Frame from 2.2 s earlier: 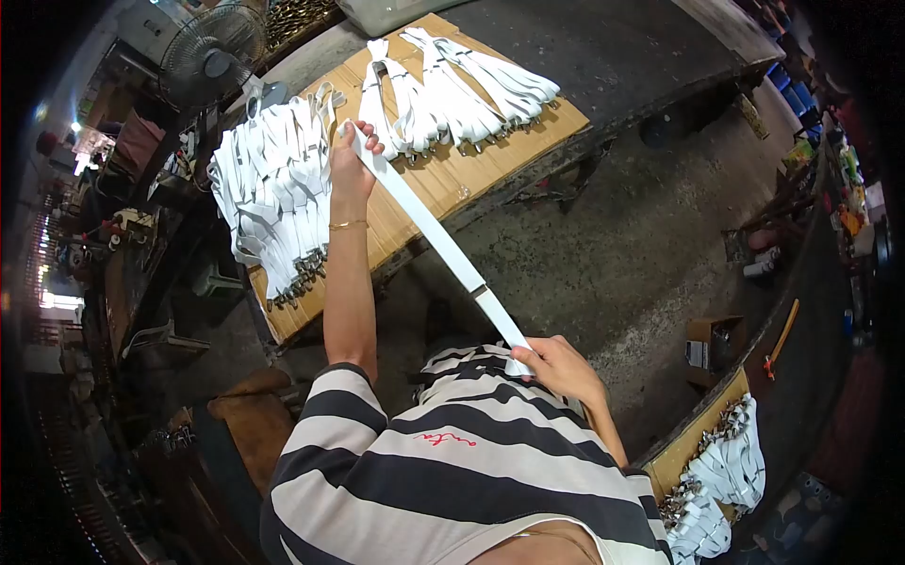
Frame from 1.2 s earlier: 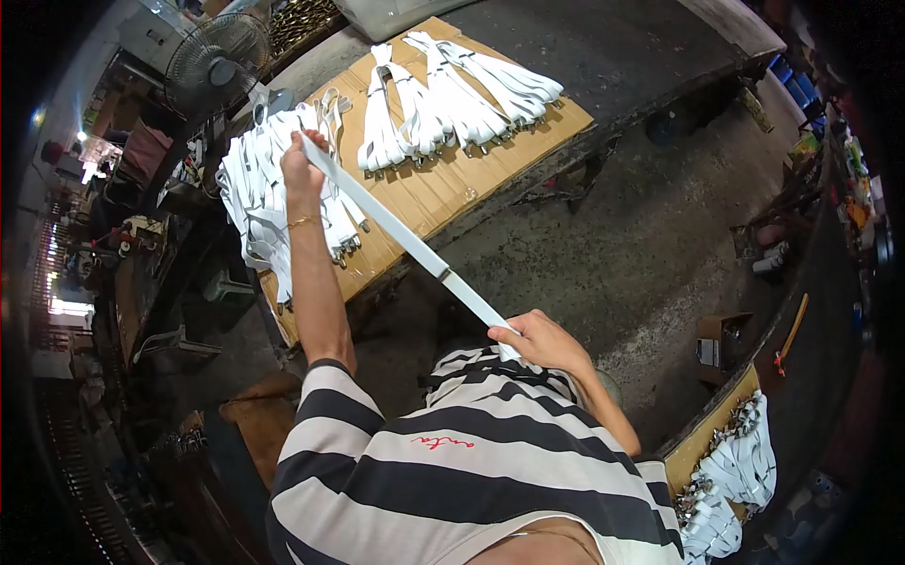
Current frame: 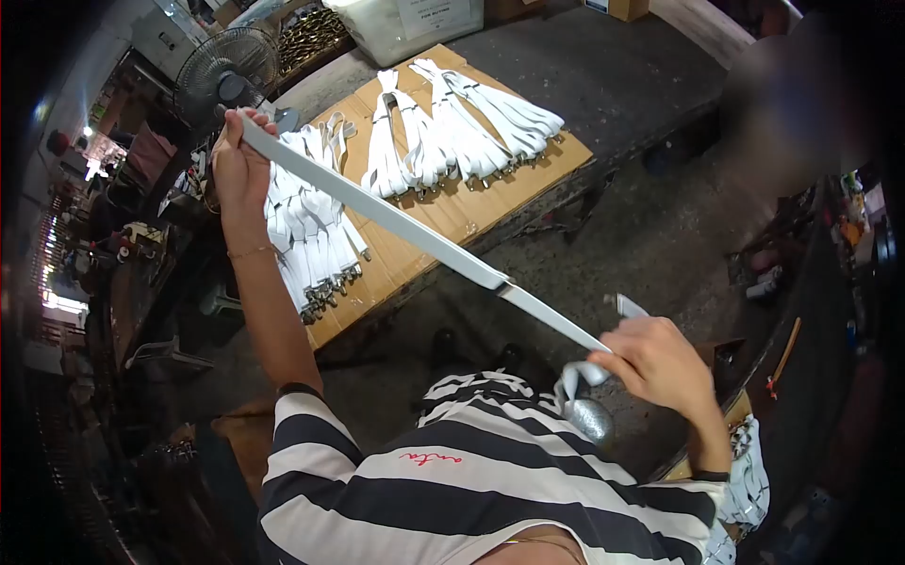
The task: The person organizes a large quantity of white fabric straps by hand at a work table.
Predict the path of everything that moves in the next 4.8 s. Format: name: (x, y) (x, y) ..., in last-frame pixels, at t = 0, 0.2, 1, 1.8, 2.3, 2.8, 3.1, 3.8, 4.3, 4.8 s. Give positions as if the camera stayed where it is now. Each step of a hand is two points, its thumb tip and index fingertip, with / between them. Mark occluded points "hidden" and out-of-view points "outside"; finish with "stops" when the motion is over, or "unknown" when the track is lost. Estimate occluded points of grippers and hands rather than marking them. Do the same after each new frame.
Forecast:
white Y-shaped suspenders with metal clips: (502, 287) (535, 269) (447, 288) (419, 442) (508, 338) (530, 318) (508, 252) (462, 167) (346, 148) (265, 92)
left hand: (226, 117)/(246, 114) (229, 103)/(262, 96) (261, 133)/(272, 133) (158, 222)/(160, 225) (289, 224)/(304, 222) (330, 332)/(340, 330) (412, 291)/(407, 285) (498, 198)/(530, 169) (391, 205)/(419, 179) (331, 221)/(354, 180)
right hand: (597, 359)/(618, 362) (594, 310)/(597, 313) (526, 364)/(548, 370) (623, 527)/(649, 524) (581, 381)/(609, 379) (679, 294)/(685, 288) (631, 208)/(621, 184) (404, 25)/outside (252, 10)/outside outside

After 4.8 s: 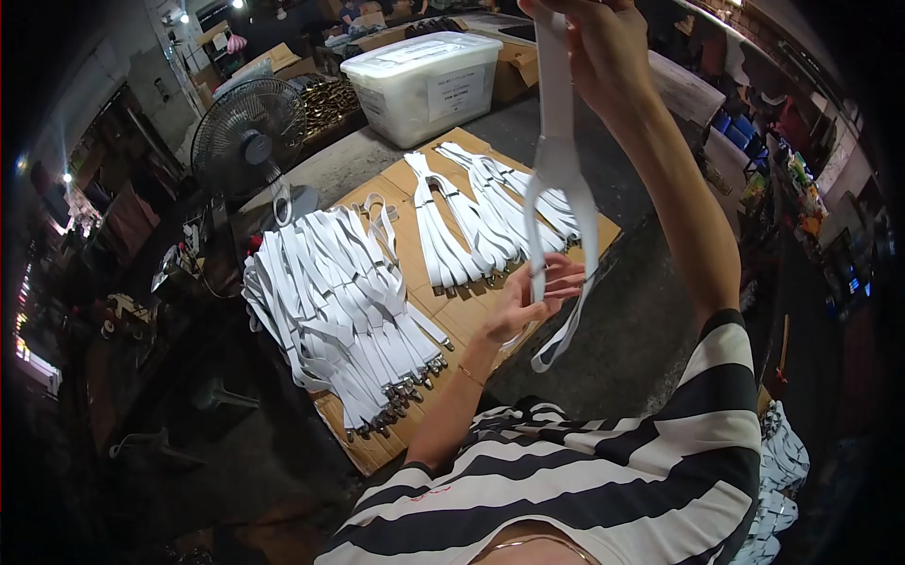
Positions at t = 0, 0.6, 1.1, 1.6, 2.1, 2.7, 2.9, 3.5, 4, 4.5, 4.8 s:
white Y-shaped suspenders with metal clips: (557, 167) (522, 85) (457, 109) (425, 153) (425, 166) (428, 162) (428, 162) (425, 168) stops
left hand: (554, 307)/(568, 268) (549, 282)/(553, 275) (514, 248)/(519, 244) (486, 248)/(491, 252) (482, 248)/(488, 251) (456, 232)/(471, 238) (455, 228)/(469, 236) (450, 263)/(454, 270) (444, 224)/(427, 222) (441, 228)/(419, 218) (439, 230)/(419, 218)
right hand: outside outside (439, 23)/(445, 18) (409, 135)/(412, 130) (408, 153)/(412, 149) (421, 161)/(429, 163) (428, 171)/(432, 170) (426, 169)/(428, 169) (411, 161)/(413, 158) (402, 157)/(400, 152) (409, 152)/(410, 152)

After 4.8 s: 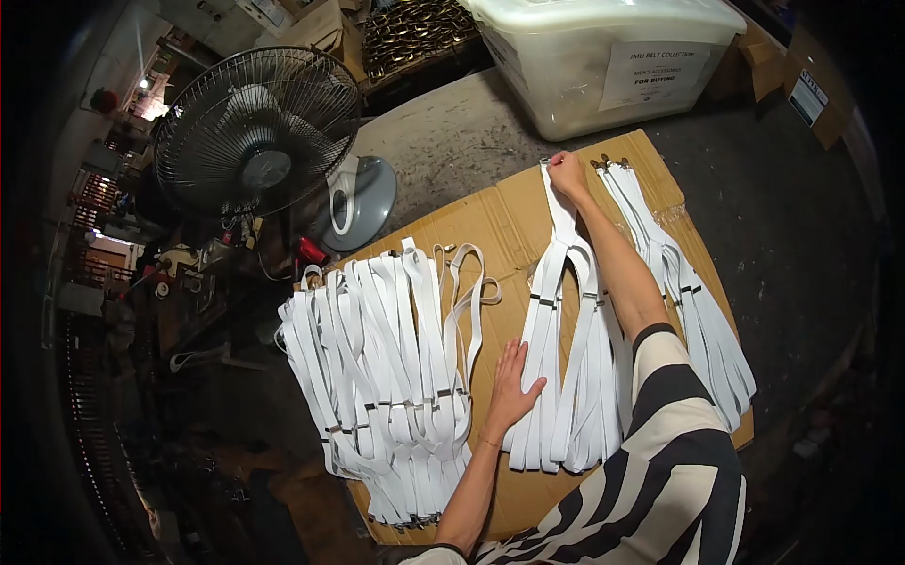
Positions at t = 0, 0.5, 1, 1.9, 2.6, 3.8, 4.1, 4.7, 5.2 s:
white Y-shaped suspenders with metal clips: (563, 240) (564, 246) (570, 251) (566, 260) (562, 291) (571, 249) (573, 250) (567, 245) (565, 246)
left hand: (543, 380)/(524, 343) (548, 311)/(527, 288) (563, 259)/(552, 241) (535, 465)/(511, 436) (535, 467)/(515, 440) (557, 229)/(557, 232) (562, 233)/(559, 239) (551, 241)/(545, 247) (552, 278)/(547, 274)
right hand: (551, 164)/(553, 160) (586, 237)/(594, 226) (585, 278)/(585, 260) (555, 466)/(572, 458) (584, 457)/(608, 441) (609, 455)/(611, 430) (610, 463)/(617, 440) (629, 424)/(638, 409) (585, 257)/(589, 243)

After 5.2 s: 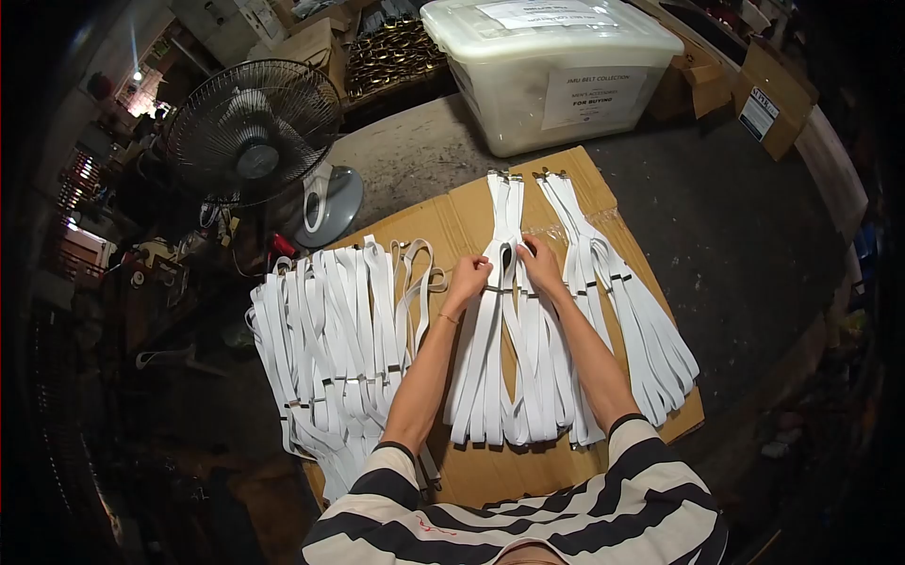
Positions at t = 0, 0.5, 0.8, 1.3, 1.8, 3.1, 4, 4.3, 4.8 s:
left hand: (490, 265)/(487, 263) (494, 268)/(487, 260) (492, 248)/(489, 253) (497, 259)/(491, 249) (507, 346)/(521, 317) (503, 368)/(509, 361) (477, 403)/(467, 386) (485, 327)/(467, 312) (499, 308)/(474, 278)
right hand: (519, 247)/(524, 237) (509, 239)/(516, 232) (500, 224)/(508, 228) (490, 218)/(487, 227) (512, 194)/(503, 195) (505, 189)/(510, 173) (518, 201)/(527, 193) (529, 265)/(547, 247) (512, 287)/(536, 255)

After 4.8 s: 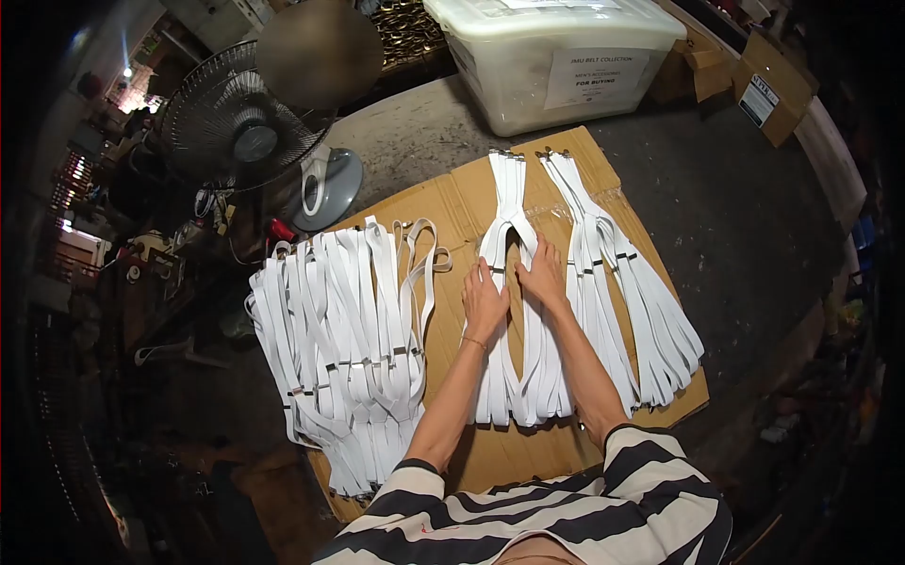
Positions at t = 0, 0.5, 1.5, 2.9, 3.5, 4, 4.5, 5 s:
white Y-shaped suspenders with metal clips: hidden hidden (380, 412) outside outside outside outside outside
left hand: (506, 287)/(480, 256) (418, 379)/(391, 364) (390, 474)/(386, 469) outside outside outside outside (328, 549)/(340, 550)
right hand: (518, 265)/(542, 233) (526, 331)/(535, 311) (377, 412)/(395, 397) outside outside outside outside outside

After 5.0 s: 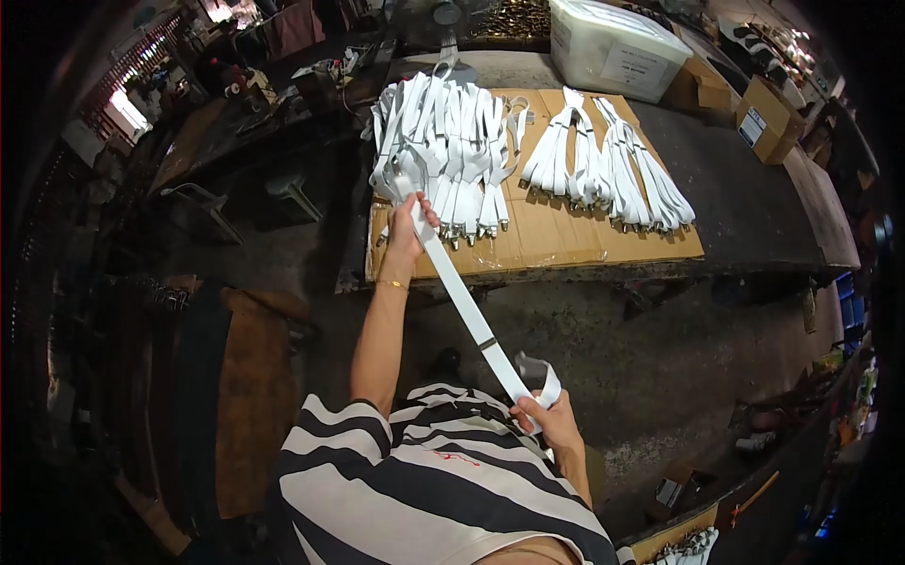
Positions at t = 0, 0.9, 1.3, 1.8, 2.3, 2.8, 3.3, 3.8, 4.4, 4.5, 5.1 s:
white Y-shaped suspenders with metal clips: (486, 343) (503, 316) (465, 227) (463, 230) (399, 304) (478, 305) (544, 333) (548, 421) (564, 399) (561, 391) (521, 379)
left hand: (410, 191)/(423, 195) (423, 134)/(432, 140) (387, 95)/(399, 100) (360, 57)/(368, 58) (300, 34)/(310, 32) (327, 54)/(339, 53) (461, 173)/(469, 185) (460, 323)/(473, 333) (558, 376)/(550, 410) (566, 374)/(565, 403) (495, 298)/(502, 301)
right hand: (520, 400)/(517, 410) (533, 377)/(529, 391) (513, 290)/(507, 308) (578, 350)/(574, 366) (620, 459)/(626, 460) (623, 463)/(631, 464) (610, 419)/(602, 437) (606, 431)/(593, 447) (564, 394)/(551, 408) (555, 390)/(546, 401) (536, 402)/(536, 422)

